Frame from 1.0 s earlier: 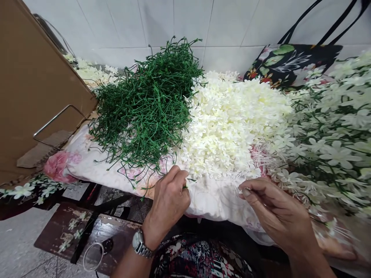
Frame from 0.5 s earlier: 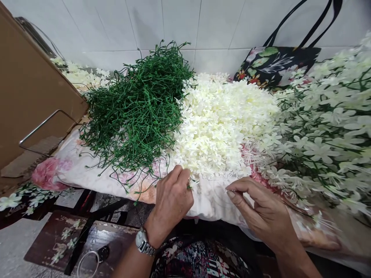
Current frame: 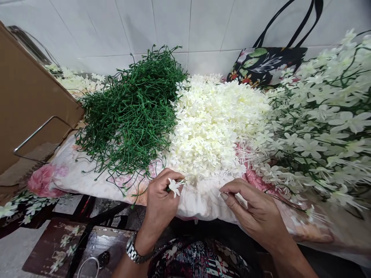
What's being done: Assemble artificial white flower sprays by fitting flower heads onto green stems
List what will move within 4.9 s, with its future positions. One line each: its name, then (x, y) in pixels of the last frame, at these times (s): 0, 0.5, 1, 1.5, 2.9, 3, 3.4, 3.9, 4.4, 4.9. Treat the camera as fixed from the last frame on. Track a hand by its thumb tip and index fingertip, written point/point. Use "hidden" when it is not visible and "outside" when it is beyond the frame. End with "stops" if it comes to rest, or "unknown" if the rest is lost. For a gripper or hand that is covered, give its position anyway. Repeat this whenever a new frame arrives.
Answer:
green stem with white flower: (173, 186) (182, 187) (180, 189) (178, 187) (172, 196) (171, 196) (176, 199) (177, 206) (186, 217) (191, 210)
white flower head: hidden (196, 186) (202, 189) (198, 192) (194, 197) (196, 197) (199, 198) (210, 199) (205, 204) (204, 196)
left hand: (177, 184)/(184, 184) (189, 187)/(190, 192) (192, 189)/(193, 194) (196, 191)/(192, 193) (198, 198)/(189, 197) (197, 196)/(187, 197) (197, 197)/(196, 199) (192, 198)/(199, 197) (196, 205)/(207, 214) (193, 202)/(205, 209)
right hand: (225, 193)/(223, 198) (211, 191)/(204, 194) (220, 192)/(217, 195) (217, 186)/(214, 192) (202, 202)/(196, 199) (199, 208)/(197, 187) (203, 198)/(199, 199) (212, 197)/(212, 202) (212, 202)/(205, 206) (208, 194)/(205, 201)

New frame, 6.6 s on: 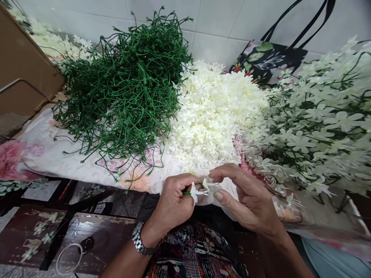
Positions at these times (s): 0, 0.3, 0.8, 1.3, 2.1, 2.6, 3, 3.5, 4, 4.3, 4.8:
green stem with white flower: (192, 192) (194, 194) (195, 194) (195, 189) (190, 190) (191, 187) (193, 188) (348, 187) (326, 186) (310, 188) (325, 188)
white flower head: (206, 185) (207, 185) (206, 184) (202, 180) (209, 189) (207, 188) (205, 186) (344, 195) (326, 189) (310, 191) hidden
left hand: (195, 193)/(202, 199) (195, 192)/(205, 199) (191, 194)/(197, 200) (188, 193)/(192, 195) (205, 196)/(202, 201) (203, 195)/(195, 203) (203, 192)/(196, 200) (215, 198)/(224, 178) (214, 191)/(221, 195) (208, 189)/(217, 195) (178, 175)/(187, 174)
right hand: (215, 188)/(212, 178) (216, 185)/(209, 188) (211, 184)/(206, 188) (207, 180)/(203, 184) (218, 190)/(213, 193) (215, 187)/(208, 191) (213, 185)/(206, 192) (335, 198)/(335, 197) (337, 198)/(327, 192) (317, 197)/(307, 193) (309, 209)/(305, 205)

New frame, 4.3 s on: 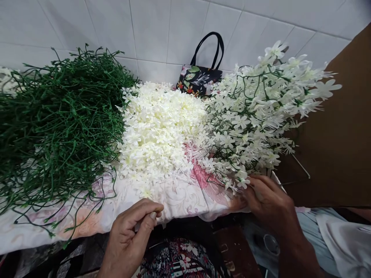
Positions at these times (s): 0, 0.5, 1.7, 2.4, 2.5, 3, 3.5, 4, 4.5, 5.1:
white flower head: (147, 192) (147, 192) (141, 197) (145, 201) (146, 202) (155, 202) (156, 212) (160, 218) (164, 206) (163, 206)
left hand: (155, 211)/(165, 214) (120, 208)/(128, 203) (135, 200)/(140, 209) (138, 202)/(142, 210) (139, 204)/(143, 212) (148, 207)/(152, 214) (150, 212)/(156, 211) (151, 214)/(161, 217) (94, 190)/(101, 195) (111, 203)/(118, 206)
right hand: (248, 184)/(242, 183) (239, 199)/(233, 198) (175, 190)/(168, 187) (180, 192)/(176, 196) (182, 194)/(177, 197) (163, 198)/(159, 196) (161, 208)/(154, 205) (165, 209)/(161, 216) (168, 205)/(164, 205) (168, 205)/(163, 205)

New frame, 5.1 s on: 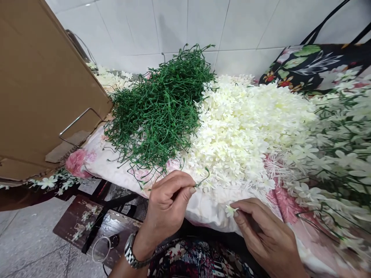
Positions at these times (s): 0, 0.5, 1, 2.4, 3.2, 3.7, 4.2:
white flower head: (231, 211) (252, 233) (256, 271) (228, 239) (225, 233) (225, 226) (221, 220)
green plastic stem: (201, 180) (225, 238) (213, 238) (211, 215) (214, 224) (217, 222) (215, 216)
left hand: (191, 185)/(197, 191) (214, 209)/(215, 214) (213, 214)/(222, 217) (210, 209)/(221, 222) (214, 220)/(217, 230) (216, 217)/(222, 230) (213, 211)/(220, 223)
right hand: (238, 213)/(232, 210) (254, 227)/(247, 229) (260, 266)/(251, 267) (230, 231)/(222, 234) (232, 229)/(228, 235) (231, 223)/(227, 230) (228, 218)/(223, 218)

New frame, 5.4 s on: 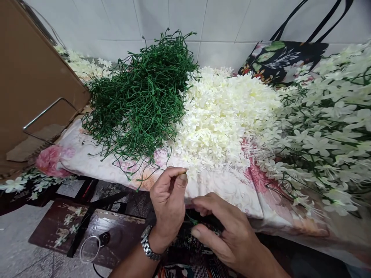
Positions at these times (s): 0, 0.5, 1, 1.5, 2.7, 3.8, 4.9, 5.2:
white flower head: hidden (188, 208) (173, 172) hidden (192, 191) (180, 206) (175, 195) (166, 179)
green plastic stem: (189, 219) (193, 203) (172, 179) (189, 173) (187, 195) (194, 192) (191, 194) (181, 181)
white flower head: hidden hidden hidden (193, 167) (203, 180) (204, 186) (202, 193) (197, 190)
left hand: (185, 175)/(186, 175) (197, 203)/(200, 201) (184, 170)/(186, 174) (184, 172)/(192, 170) (191, 187)/(204, 189) (193, 191)/(202, 187) (199, 189)/(203, 194) (199, 184)/(194, 187)
right hand: (197, 222)/(194, 208) (212, 203)/(195, 206) (224, 168)/(218, 174) (224, 171)/(218, 177) (213, 182)/(210, 188) (214, 188)/(211, 195) (211, 191)/(207, 198) (206, 191)/(199, 193)

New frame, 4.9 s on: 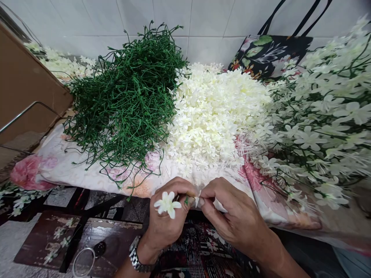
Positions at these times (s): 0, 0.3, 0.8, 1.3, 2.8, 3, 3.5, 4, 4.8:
white flower head: (168, 204) (158, 188) (150, 185) (153, 188) (185, 210) (185, 208) (187, 211) (178, 198) (183, 195)
green plastic stem: (185, 202) (173, 189) (165, 187) (170, 193) (194, 202) (194, 200) (194, 199) (190, 193) (192, 192)
white flower head: (197, 200) (191, 197) (185, 195) (189, 196) (202, 200) (202, 199) (200, 196) (199, 192) (198, 192)
left hand: (194, 195)/(198, 201) (193, 191)/(188, 194) (187, 191)/(181, 189) (190, 192)/(188, 194) (190, 202)/(203, 205) (190, 200)/(200, 212) (190, 200)/(193, 213) (190, 193)/(195, 206) (189, 194)/(192, 204)
right hand: (206, 197)/(202, 205) (201, 198)/(193, 201) (196, 194)/(191, 200) (197, 193)/(192, 198) (209, 194)/(207, 203) (209, 195)/(208, 202) (203, 192)/(204, 199) (206, 191)/(202, 190) (205, 189)/(200, 197)

